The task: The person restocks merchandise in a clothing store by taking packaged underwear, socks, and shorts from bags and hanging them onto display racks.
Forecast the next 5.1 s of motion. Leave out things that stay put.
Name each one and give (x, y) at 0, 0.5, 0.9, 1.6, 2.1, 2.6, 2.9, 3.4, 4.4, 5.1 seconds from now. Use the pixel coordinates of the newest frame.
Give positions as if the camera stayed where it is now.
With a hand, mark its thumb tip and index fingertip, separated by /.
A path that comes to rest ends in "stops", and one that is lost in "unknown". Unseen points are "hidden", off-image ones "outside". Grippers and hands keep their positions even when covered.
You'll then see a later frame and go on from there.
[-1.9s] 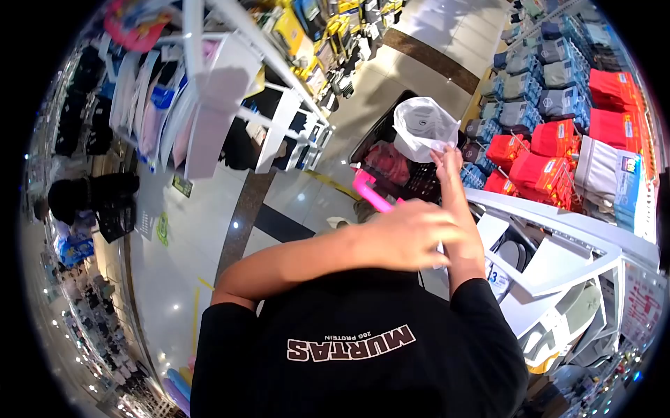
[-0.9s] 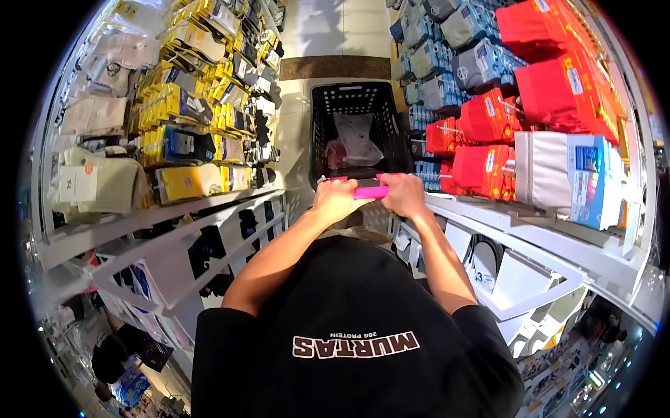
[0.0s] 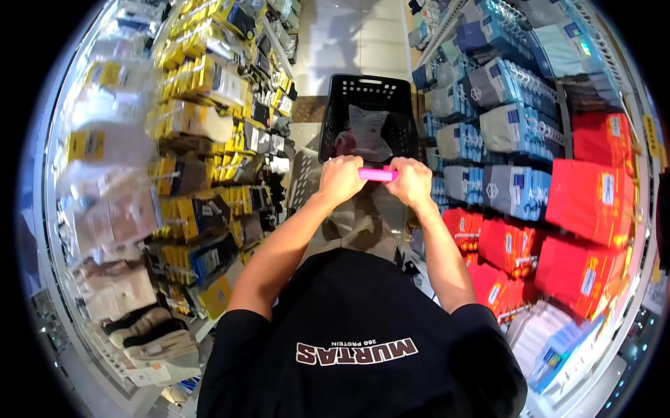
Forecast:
black shopping basket cart with pink handle: (368, 127) (383, 76) (372, 51) (364, 58) (364, 51) (361, 36) (367, 28) (373, 34) stops
plastic bag of red underwear: (345, 144) (345, 144) (345, 144) (347, 100) (355, 89) (345, 59) (363, 39) outside (520, 98) (479, 106)
left hand: (365, 174)/(357, 170) (381, 112)/(370, 118) (363, 89)/(357, 96) (346, 110)/(342, 110) (350, 91)/(350, 92) (351, 62)/(347, 62) (354, 25)/(352, 32) outside (530, 62)/(524, 71) (497, 103)/(490, 101)
right hand: (388, 176)/(396, 174) (396, 122)/(403, 119) (399, 96)/(404, 93) (395, 98)/(404, 92) (393, 84)/(402, 81) (391, 55)/(401, 51) (389, 38)/(398, 35) (396, 22)/(399, 16) (479, 150)/(480, 152) (462, 119)/(480, 131)

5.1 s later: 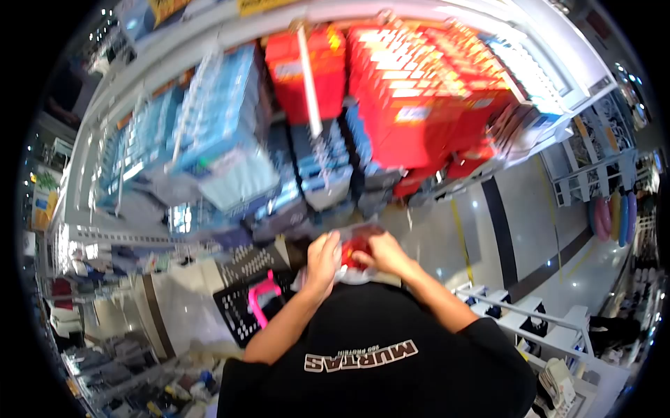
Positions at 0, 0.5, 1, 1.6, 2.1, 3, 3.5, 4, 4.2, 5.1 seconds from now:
plastic bag of red underwear: (351, 256) (316, 271) (309, 261) (310, 270) (304, 277) stops
red underwear pack with hook: hidden (341, 270) (321, 255) (317, 112) (311, 90) (298, 110) (298, 110) (298, 110) (298, 110) hidden
red underwear pack with hook: hidden hidden hidden hidden hidden (313, 274) (306, 274) (332, 186) (316, 128) (311, 101)
left hand: (335, 236)/(338, 244) (313, 247)/(312, 261) (288, 245)/(295, 254) (291, 252)/(293, 270) (287, 259)/(292, 278) (290, 252)/(299, 268) (275, 256)/(280, 271) (274, 254)/(278, 273) (273, 258)/(277, 277) (283, 257)/(288, 276)
right hand: (357, 256)/(357, 234) (351, 273)/(344, 262) (336, 253)/(335, 243) (335, 104)/(343, 88) (318, 91)/(337, 72) (310, 274)/(310, 267) (322, 271)/(325, 262) (352, 167)/(351, 150) (340, 103)/(345, 87) (320, 172)/(341, 145)

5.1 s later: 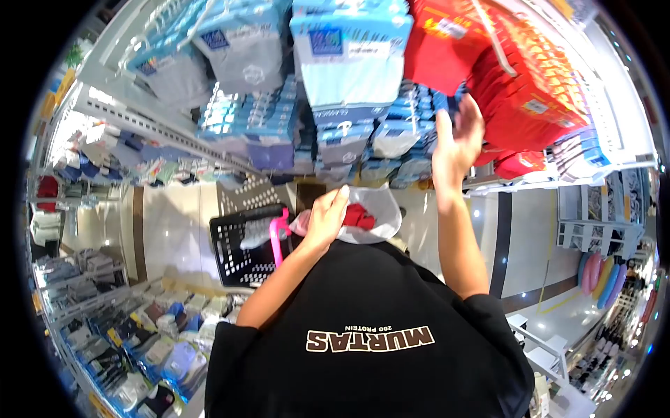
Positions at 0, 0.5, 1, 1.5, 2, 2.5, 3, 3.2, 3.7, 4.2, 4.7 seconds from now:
plastic bag of red underwear: (358, 215) (371, 214) (390, 218) (376, 215) (373, 218) (375, 215) (377, 215) (382, 212) (382, 217) (379, 217) (367, 208)
red underwear pack with hook: hidden hidden (361, 223) (442, 170) (443, 55) stops
red underwear pack with hook: hidden hidden hidden hidden hidden hidden hidden hidden hidden (364, 222) (416, 190)
left hand: (345, 188)/(341, 212) (372, 193)/(368, 212) (370, 192)/(370, 211) (357, 186)/(352, 204) (351, 190)/(346, 211) (354, 188)/(349, 208) (354, 184)/(358, 199) (376, 187)/(370, 206) (379, 194)/(373, 210) (369, 189)/(363, 209) (347, 178)/(342, 198)
right hand: (442, 111)/(468, 97) (354, 226)/(354, 224) (360, 230)/(362, 222) (481, 158)/(477, 147) (483, 41)/(486, 34) (482, 38)/(482, 31) (395, 195)/(391, 187) (365, 226)/(360, 221) (360, 224)/(363, 224) (361, 228)/(361, 218) (436, 183)/(431, 172)

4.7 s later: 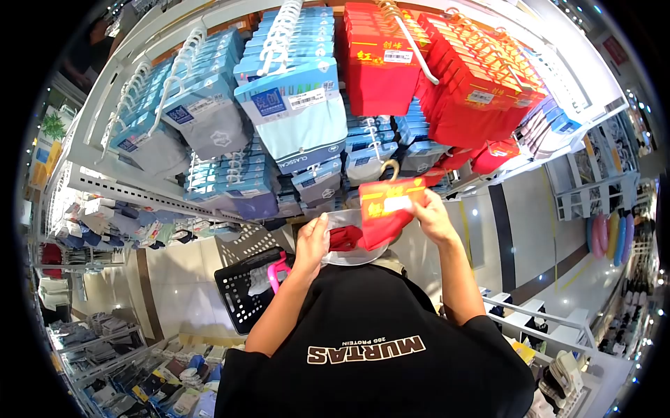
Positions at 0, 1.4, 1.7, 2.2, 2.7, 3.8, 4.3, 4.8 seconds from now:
plastic bag of red underwear: (348, 238) (341, 247) (339, 248) (348, 248) (347, 246) (367, 249) (373, 247) (365, 237)
red underwear pack with hook: (389, 211) (381, 85) stops
left hand: (324, 215)/(323, 234) (329, 221)/(330, 240) (361, 220)/(362, 239) (388, 235)/(383, 247) (394, 239)/(391, 249) (395, 235)/(389, 249) (378, 218)/(375, 234) (372, 208)/(369, 223)
right hand: (405, 201)/(399, 191) (359, 242)/(354, 235) (342, 255)/(335, 252) (351, 257)/(346, 255) (345, 255)/(340, 252) (361, 253)/(358, 251) (375, 250)/(371, 243) (380, 252)/(379, 235)

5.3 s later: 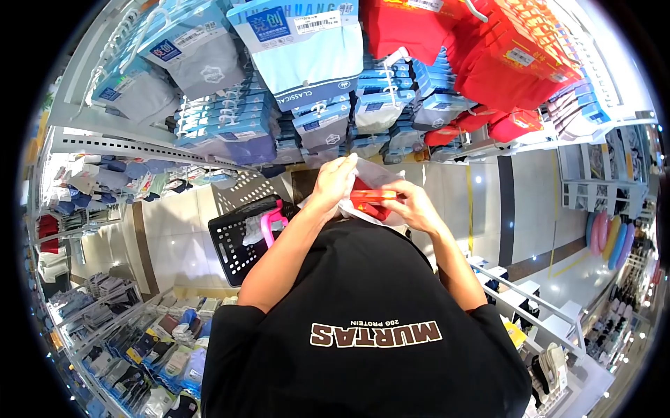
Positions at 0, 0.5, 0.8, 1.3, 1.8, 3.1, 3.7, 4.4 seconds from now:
plastic bag of red underwear: (364, 193) (355, 192) (355, 194) (360, 189) (366, 193) (358, 197) (350, 190) (356, 202)
red underwear pack with hook: (373, 200) (437, 69) (414, 30) (414, 37) (414, 37) hidden hidden hidden
red underwear pack with hook: hidden (356, 193) (356, 195) (362, 189) (361, 192) (416, 44) stops
left hand: (353, 155)/(351, 172) (337, 156)/(340, 171) (331, 162)/(328, 179) (337, 154)/(340, 172) (347, 160)/(349, 180) (332, 167)/(336, 174) (332, 158)/(337, 169) (402, 194)/(400, 200)
right hand: (385, 203)/(382, 189) (488, 54)/(486, 46) (452, 2)/outside (389, 164)/(382, 152) (365, 195)/(366, 178) (463, 14)/(463, 7) (378, 171)/(371, 165) (364, 216)/(364, 210)

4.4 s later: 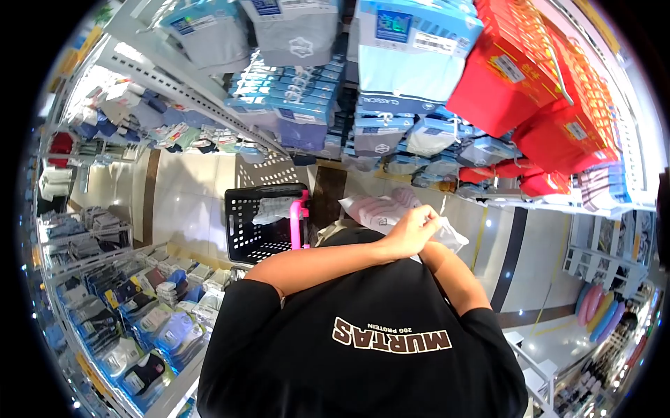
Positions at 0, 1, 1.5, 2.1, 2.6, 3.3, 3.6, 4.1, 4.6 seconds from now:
plastic bag of red underwear: (396, 215) (418, 222) (395, 199) (397, 213) (393, 205) (410, 223) (413, 223) (427, 229) (432, 231)
red underwear pack with hook: hidden (406, 219) (468, 195) (498, 95) stops
left hand: (441, 221)/(436, 226) (417, 191)/(418, 197) (385, 171)/(386, 180) (381, 176)/(378, 185) (399, 179)/(402, 186) (452, 232)/(446, 236) (465, 242)/(456, 244) (454, 232)/(448, 237) (453, 226)/(448, 231)
right hand: (391, 230)/(392, 224) (405, 223)/(409, 217) (503, 191)/(501, 174) (540, 98)/(548, 99) (404, 214)/(400, 206) (400, 238)/(396, 226) (411, 248)/(407, 235) (398, 240)/(395, 227) (397, 237)/(394, 224)

